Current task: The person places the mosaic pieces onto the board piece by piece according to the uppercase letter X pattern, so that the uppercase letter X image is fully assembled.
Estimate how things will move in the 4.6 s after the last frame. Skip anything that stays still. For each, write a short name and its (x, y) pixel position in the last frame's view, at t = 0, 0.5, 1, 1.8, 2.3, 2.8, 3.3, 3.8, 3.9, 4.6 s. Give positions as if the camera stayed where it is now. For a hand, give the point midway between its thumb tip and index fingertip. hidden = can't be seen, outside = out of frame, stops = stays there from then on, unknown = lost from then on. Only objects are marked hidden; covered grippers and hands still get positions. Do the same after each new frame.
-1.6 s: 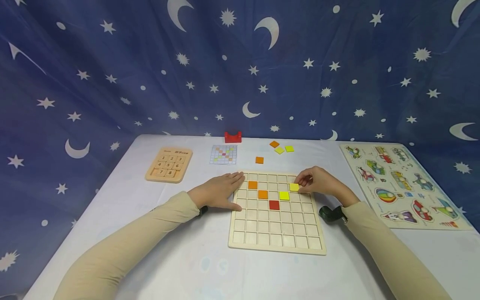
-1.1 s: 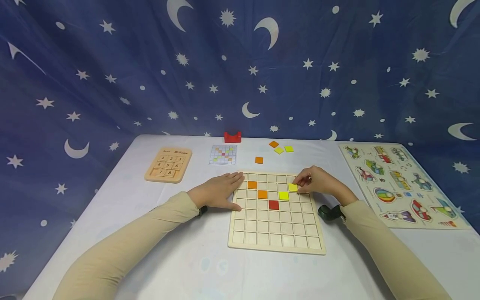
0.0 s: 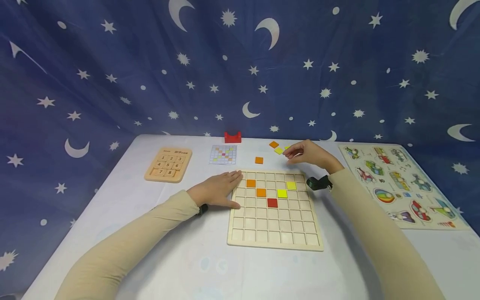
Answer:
yellow square mosaic tile: (287, 148) (287, 149) (287, 149) (288, 152) (288, 154) (289, 156) (289, 157) (279, 174) (278, 176) (264, 207)
right hand: (285, 159) (276, 150) (285, 147) (287, 151) (289, 154) (289, 157) (289, 159) (280, 177) (279, 179) (265, 209)

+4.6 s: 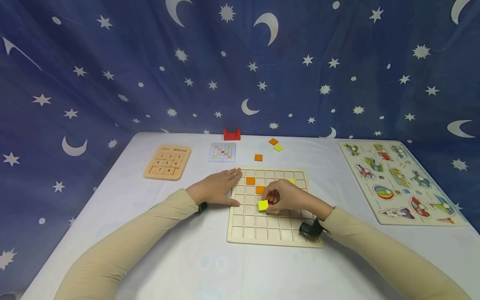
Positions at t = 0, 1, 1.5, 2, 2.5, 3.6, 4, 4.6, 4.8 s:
right hand: (264, 207) (268, 203) (283, 162) (281, 147) (277, 149) (281, 153) stops

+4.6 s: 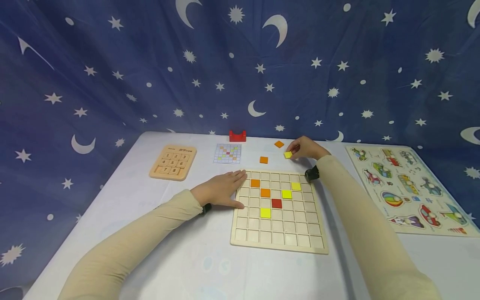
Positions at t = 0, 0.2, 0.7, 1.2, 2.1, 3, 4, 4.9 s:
yellow square mosaic tile: (288, 154) (288, 155) (283, 156) (273, 180) (255, 220) stops
right hand: (288, 157) (288, 157) (284, 159) (274, 183) (255, 223) (255, 223) (257, 218) (276, 165)

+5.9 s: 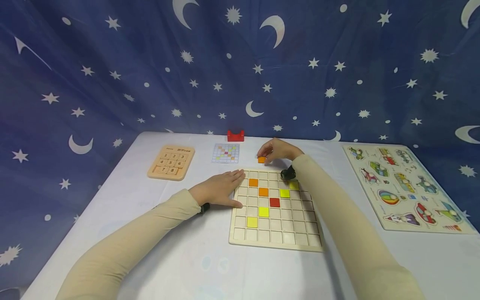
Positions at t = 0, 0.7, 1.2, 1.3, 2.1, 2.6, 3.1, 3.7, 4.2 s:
orange square mosaic tile: (262, 159) (269, 160) (270, 160) (270, 160) (276, 165) (280, 187) (287, 206) (287, 213) (287, 213)
right hand: (260, 160) (268, 160) (270, 161) (270, 162) (275, 167) (280, 189) (287, 209) (288, 215) (287, 216)

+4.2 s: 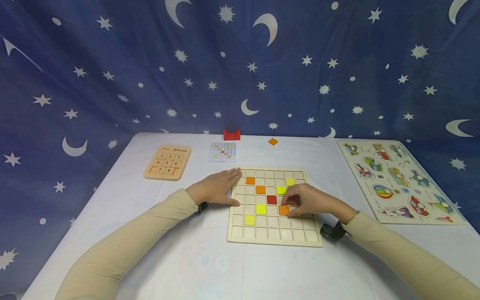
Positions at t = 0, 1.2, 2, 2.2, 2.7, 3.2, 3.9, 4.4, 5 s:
orange square mosaic tile: (273, 142) (272, 142) (273, 150) (274, 155) (275, 156) (274, 156) (273, 155) (284, 179) (293, 202)
right hand: (284, 212) (276, 143) (275, 151) (276, 153) (274, 156) (274, 158) (275, 159) (284, 182) (293, 205)

